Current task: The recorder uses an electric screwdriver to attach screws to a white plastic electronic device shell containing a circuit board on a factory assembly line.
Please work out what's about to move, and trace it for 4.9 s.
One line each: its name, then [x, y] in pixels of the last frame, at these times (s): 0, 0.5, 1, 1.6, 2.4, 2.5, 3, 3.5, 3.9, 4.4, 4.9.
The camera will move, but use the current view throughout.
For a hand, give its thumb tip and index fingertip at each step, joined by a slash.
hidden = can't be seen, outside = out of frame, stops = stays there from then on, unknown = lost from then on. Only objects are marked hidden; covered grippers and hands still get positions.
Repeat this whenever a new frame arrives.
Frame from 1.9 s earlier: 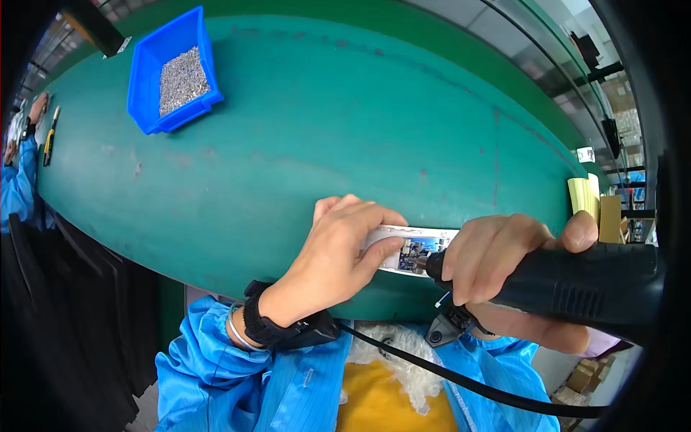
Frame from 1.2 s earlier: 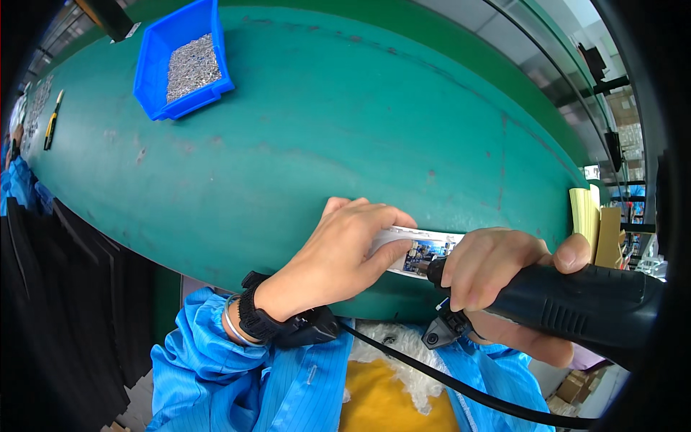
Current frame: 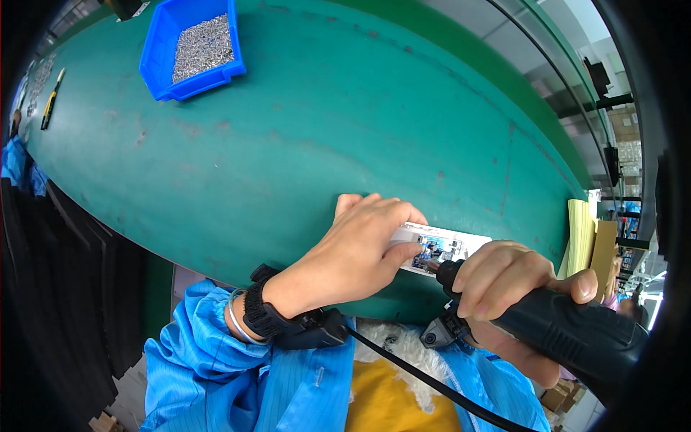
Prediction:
white plastic device shell with circuit board: [430, 249] [427, 245] [425, 248] [449, 34] [533, 64] stops
black corded electric screwdriver: [551, 322] [541, 310] [536, 315] [610, 246] [590, 220] [584, 213] [578, 193] [588, 200] [602, 197] [601, 213] [574, 160]
left hand: [412, 248]/[422, 229] [410, 221]/[404, 224] [405, 223]/[400, 228] [418, 7]/[414, 19] [207, 59]/[201, 49] [206, 63]/[201, 55] [198, 39]/[188, 39] [403, 213]/[411, 211] [421, 230]/[421, 217] [417, 215]/[432, 194] [374, 96]/[374, 92]
right hand: [536, 388]/[583, 296] [511, 384]/[558, 270] [520, 370]/[548, 280] [611, 278]/[598, 204] [562, 259]/[548, 171] [546, 242]/[549, 160] [529, 208]/[552, 152] [553, 204]/[533, 156] [580, 219]/[551, 177] [573, 241]/[550, 189] [543, 183]/[548, 126]

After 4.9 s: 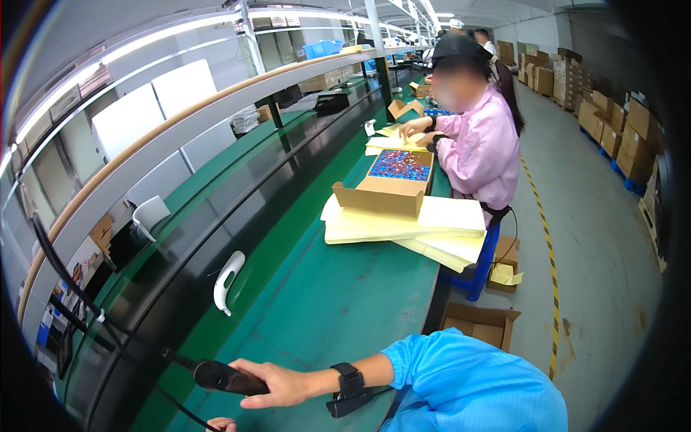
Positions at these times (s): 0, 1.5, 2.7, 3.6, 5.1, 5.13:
black corded electric screwdriver: [232, 380] [217, 363] stops
left hand: [231, 424]/[230, 424] [234, 430]/[228, 431] outside/[231, 429] outside/[231, 431] [244, 424]/[241, 425] [246, 420]/[243, 421]
right hand: [246, 403]/[227, 372] [280, 319]/[281, 308] [283, 322]/[284, 319] [281, 317]/[282, 319] [296, 311]/[297, 311] [303, 308]/[304, 307]

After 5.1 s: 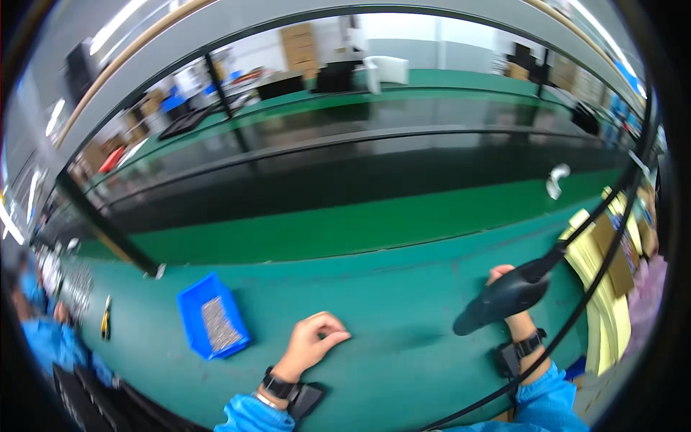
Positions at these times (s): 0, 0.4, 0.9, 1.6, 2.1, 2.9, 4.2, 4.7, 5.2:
left hand: [347, 334]/[342, 332] [341, 334]/[337, 332] [337, 338]/[330, 336] [321, 333]/[317, 332] stops
right hand: [495, 274]/[495, 275] [496, 269]/[498, 258] [487, 270]/[483, 270] [470, 272]/[467, 271] stops

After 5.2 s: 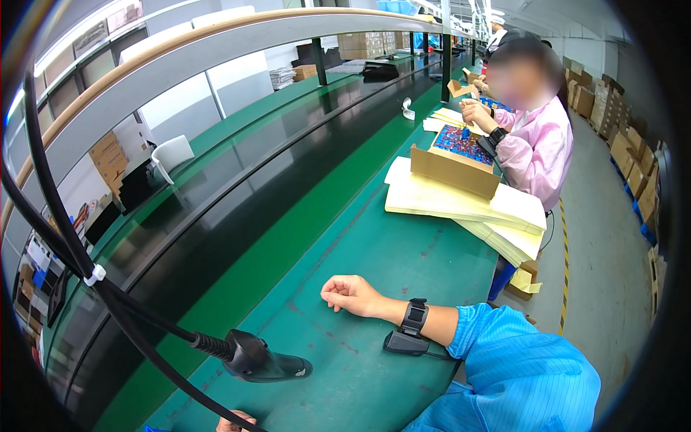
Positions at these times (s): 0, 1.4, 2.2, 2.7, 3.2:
left hand: [248, 417]/[247, 416] [250, 419]/[245, 414] [251, 419]/[247, 419] [256, 419]/[250, 421] [271, 406]/[263, 407]

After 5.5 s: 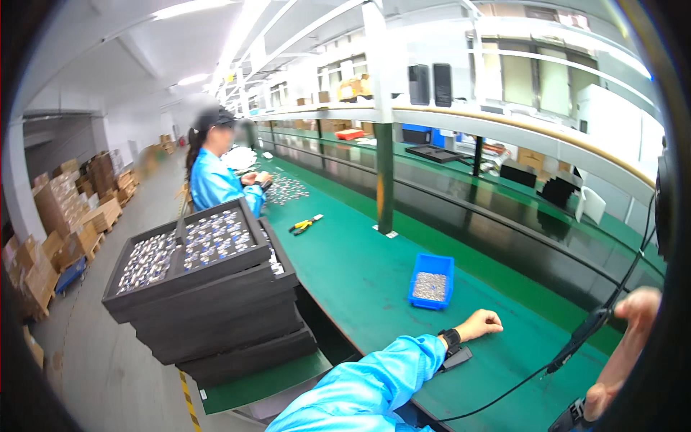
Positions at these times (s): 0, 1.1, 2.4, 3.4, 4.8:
left hand: [504, 329]/[501, 329] [497, 339]/[496, 338] [499, 337]/[497, 336] [483, 333]/[481, 332] [483, 330]/[482, 329]

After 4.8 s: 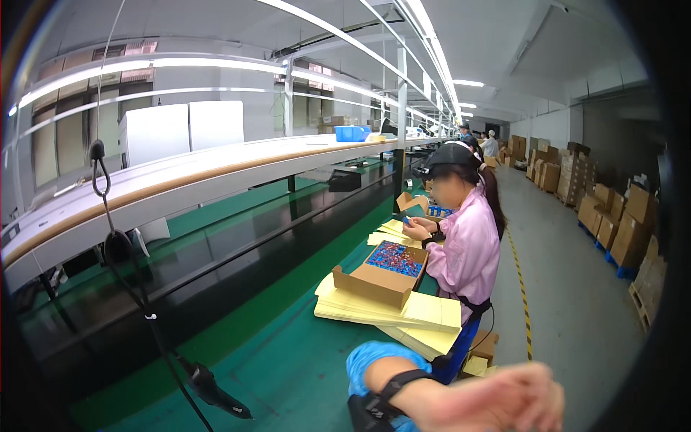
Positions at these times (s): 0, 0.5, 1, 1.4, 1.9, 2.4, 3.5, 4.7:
black corded electric screwdriver: [216, 393] [216, 393] [216, 393] [216, 393] [216, 393] [216, 393] [220, 389] [234, 375]
left hand: outside outside outside outside outside [184, 431]/[180, 430] outside outside

